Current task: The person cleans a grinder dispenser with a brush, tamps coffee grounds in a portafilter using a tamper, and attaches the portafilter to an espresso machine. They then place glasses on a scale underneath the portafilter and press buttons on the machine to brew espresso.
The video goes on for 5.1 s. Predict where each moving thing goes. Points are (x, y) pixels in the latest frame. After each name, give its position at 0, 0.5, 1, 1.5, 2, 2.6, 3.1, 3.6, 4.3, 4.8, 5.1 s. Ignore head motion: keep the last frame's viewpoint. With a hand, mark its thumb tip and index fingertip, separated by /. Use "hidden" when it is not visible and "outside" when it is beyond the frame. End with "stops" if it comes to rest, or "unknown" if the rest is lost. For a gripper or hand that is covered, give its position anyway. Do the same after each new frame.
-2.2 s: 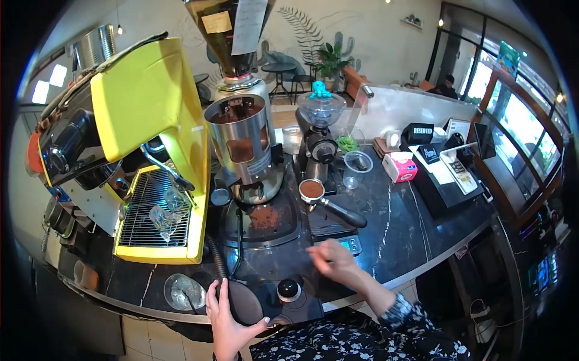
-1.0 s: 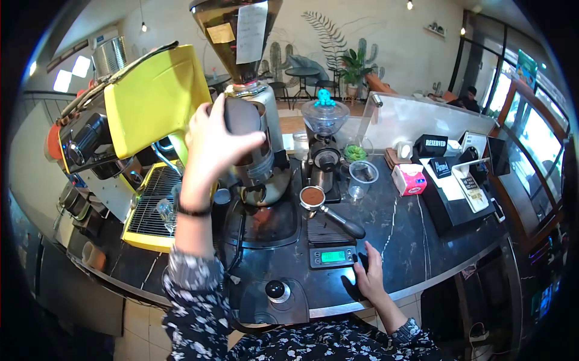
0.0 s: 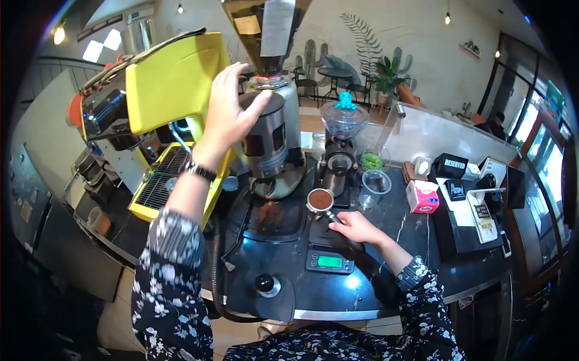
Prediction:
portafilter with black handle: (331, 216) (289, 331) (247, 334) (245, 329) (244, 328) (241, 329) (240, 328) (243, 328) (240, 331) (235, 359) (229, 359)
metal tamper with black knob: (266, 284) (266, 284) (266, 284) (266, 284) (251, 303) (236, 316) (236, 314) (234, 313) (259, 295) stops
left hand: (265, 99)/(243, 69) (213, 348)/(218, 343) outside/(250, 343) (248, 359)/(241, 335) (244, 358)/(239, 335) (241, 358)/(236, 334) (241, 359)/(237, 335) (242, 358)/(239, 335) (235, 353)/(242, 343) outside outside
right hand: (330, 226)/(344, 227) (282, 344)/(297, 347) (236, 342)/(248, 346) (253, 308)/(256, 299) (250, 309)/(249, 298) (237, 322)/(233, 313) (235, 320)/(236, 310) (224, 314)/(246, 304) (265, 288)/(283, 293) (239, 304)/(255, 320) (241, 296)/(252, 308)

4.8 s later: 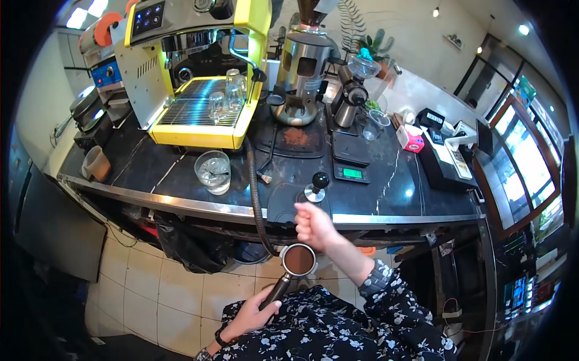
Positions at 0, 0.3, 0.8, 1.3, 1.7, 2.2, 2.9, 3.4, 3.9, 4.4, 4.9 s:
portafilter with black handle: (288, 276) (280, 278) (275, 271) (277, 257) (289, 240) (288, 240) (288, 241) (287, 242) (282, 239) (289, 242) (287, 240)
metal tamper with black knob: (318, 186) (318, 186) (318, 186) (318, 186) (318, 186) (306, 207) (287, 216) stops
left hand: (280, 303)/(282, 286) (275, 305)/(276, 289) (271, 300)/(273, 285) (277, 284)/(279, 274) (293, 265)/(287, 252) (293, 263)/(288, 250) (291, 264)/(287, 254) (289, 263)/(283, 252) (282, 264)/(277, 251) (286, 267)/(280, 251) (282, 266)/(277, 251)
right hand: (296, 201)/(312, 215) (295, 193)/(308, 204) (303, 189)/(314, 204) (337, 186)/(339, 206) (322, 181)/(328, 170) (309, 208)/(308, 200) (291, 217)/(292, 209) (294, 228)/(280, 217) (304, 225)/(300, 226) (301, 231)/(298, 229) (300, 230)/(298, 228)

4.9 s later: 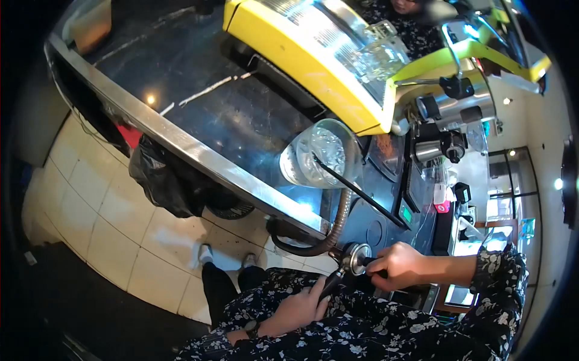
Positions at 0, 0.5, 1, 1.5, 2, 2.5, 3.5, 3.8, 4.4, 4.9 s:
portafilter with black handle: (341, 272) (343, 277) (342, 274) (339, 274) (341, 275) (341, 278) (344, 308) outside outside outside
metal tamper with black knob: (365, 261) (379, 269) (368, 262) (364, 262) (365, 258) (379, 269) (389, 244) (391, 237) stops
left hand: (327, 300)/(322, 277) (328, 300)/(329, 279) (325, 302)/(324, 278) (327, 302)/(324, 276) (327, 301)/(326, 276) (327, 300)/(326, 274) outside/(269, 305) outside outside unknown
right hand: (375, 279)/(370, 274) (383, 279)/(376, 246) (377, 280)/(369, 274) (373, 276)/(367, 273) (370, 265)/(365, 261) (377, 279)/(392, 257) outside/(293, 334) outside outside unknown

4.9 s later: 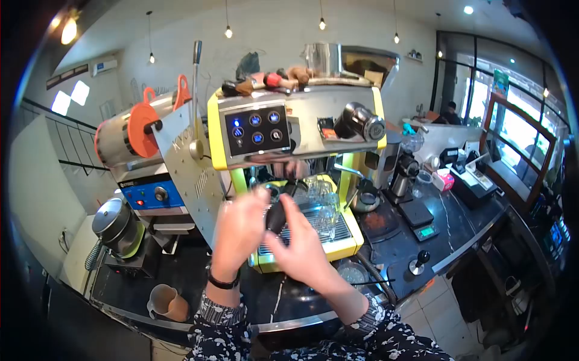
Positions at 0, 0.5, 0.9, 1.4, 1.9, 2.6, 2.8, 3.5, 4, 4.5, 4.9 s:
portafilter with black handle: (282, 203) (307, 198) (313, 205) stops
black digital scale: (418, 219) (418, 219) (418, 219) (418, 219) (421, 213) (378, 258) (312, 271) (301, 244) (301, 238) (304, 235) (312, 236)
small clear shot glass: (326, 221) (326, 221) (326, 221) (326, 221) (329, 218) (336, 219) hidden hidden hidden (355, 220) (360, 232)
small clear shot glass: (326, 198) (326, 198) (326, 198) (326, 198) (326, 198) (326, 198) (326, 198) hidden hidden (353, 191) (361, 202)
left hand: (255, 192)/(261, 187) (250, 110)/(224, 80) (248, 130)/(222, 100) (259, 268)/(249, 252) (334, 223)/(315, 211) (306, 288)/(302, 267) (310, 328)/(300, 295) (302, 282)/(281, 253) (298, 272)/(280, 247) (297, 269)/(284, 244) (303, 267)/(284, 239)
right hand: (263, 232)/(288, 194) (301, 234)/(302, 214) (338, 232)/(335, 192) (412, 236)/(439, 214) (418, 234)/(438, 207) (396, 305)/(418, 229) (323, 309)/(358, 243) (327, 204)/(340, 190) (326, 204)/(331, 197) (349, 196)/(363, 181) (358, 206)/(369, 189)

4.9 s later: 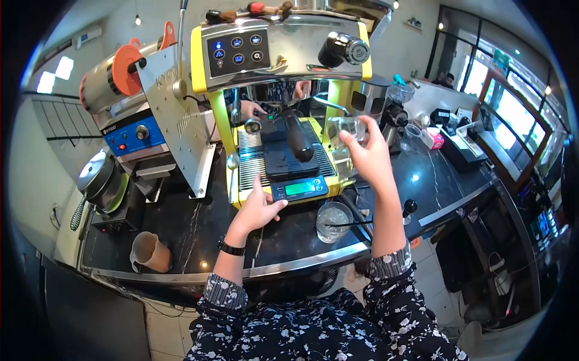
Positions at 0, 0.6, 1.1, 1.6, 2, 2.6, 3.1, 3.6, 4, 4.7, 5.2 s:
small clear shot glass: (345, 164) (320, 210) (259, 233) (251, 166) (270, 147) stops
small clear shot glass: (345, 130) (330, 165) (351, 192) (337, 148) (304, 138) (302, 140) (302, 140) (296, 141) stops
glass of water with black straw: (333, 222) (333, 222) (333, 222) (333, 222) (333, 222) (333, 222) (333, 222) (333, 222) (334, 220) (435, 173) (427, 175)
left hand: (284, 202)/(265, 175) (344, 231)/(299, 202) (281, 240)/(239, 223) (267, 178)/(247, 157) (287, 156)/(266, 140) (284, 152)/(264, 139) (286, 155)/(265, 142) (269, 196)/(257, 181) (308, 204)/(303, 187) (319, 200)/(315, 183) (313, 219)/(298, 194)
right hand: (342, 135)/(354, 121) (330, 177)/(340, 161) (348, 209)/(347, 177) (337, 143)/(332, 133) (294, 157)/(297, 131) (288, 154)/(294, 134) (290, 154)/(294, 133) (375, 219)/(365, 185) (323, 239)/(353, 198) (424, 185)/(452, 159) (419, 181)/(443, 166)

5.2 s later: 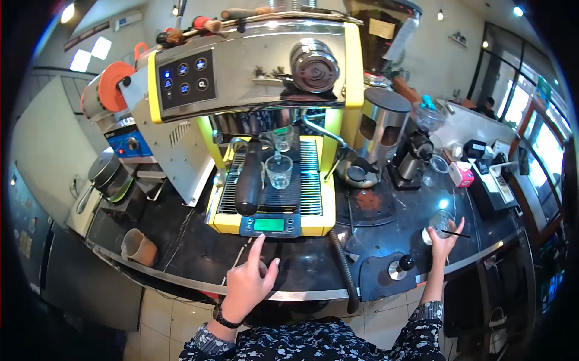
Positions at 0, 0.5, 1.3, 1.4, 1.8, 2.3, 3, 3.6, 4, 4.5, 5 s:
left hand: (275, 263)/(260, 235) (175, 193)/(160, 165) (216, 114)/(201, 66) (217, 117)/(199, 66) (220, 117)/(201, 67) stops
right hand: (430, 230)/(462, 217) (446, 265)/(470, 257) (261, 251)/(255, 238) (255, 247)/(249, 234) (254, 241)/(248, 228) (253, 244)/(249, 229) (292, 270)/(300, 258) (313, 250)/(322, 236) (317, 244)/(325, 221) unknown

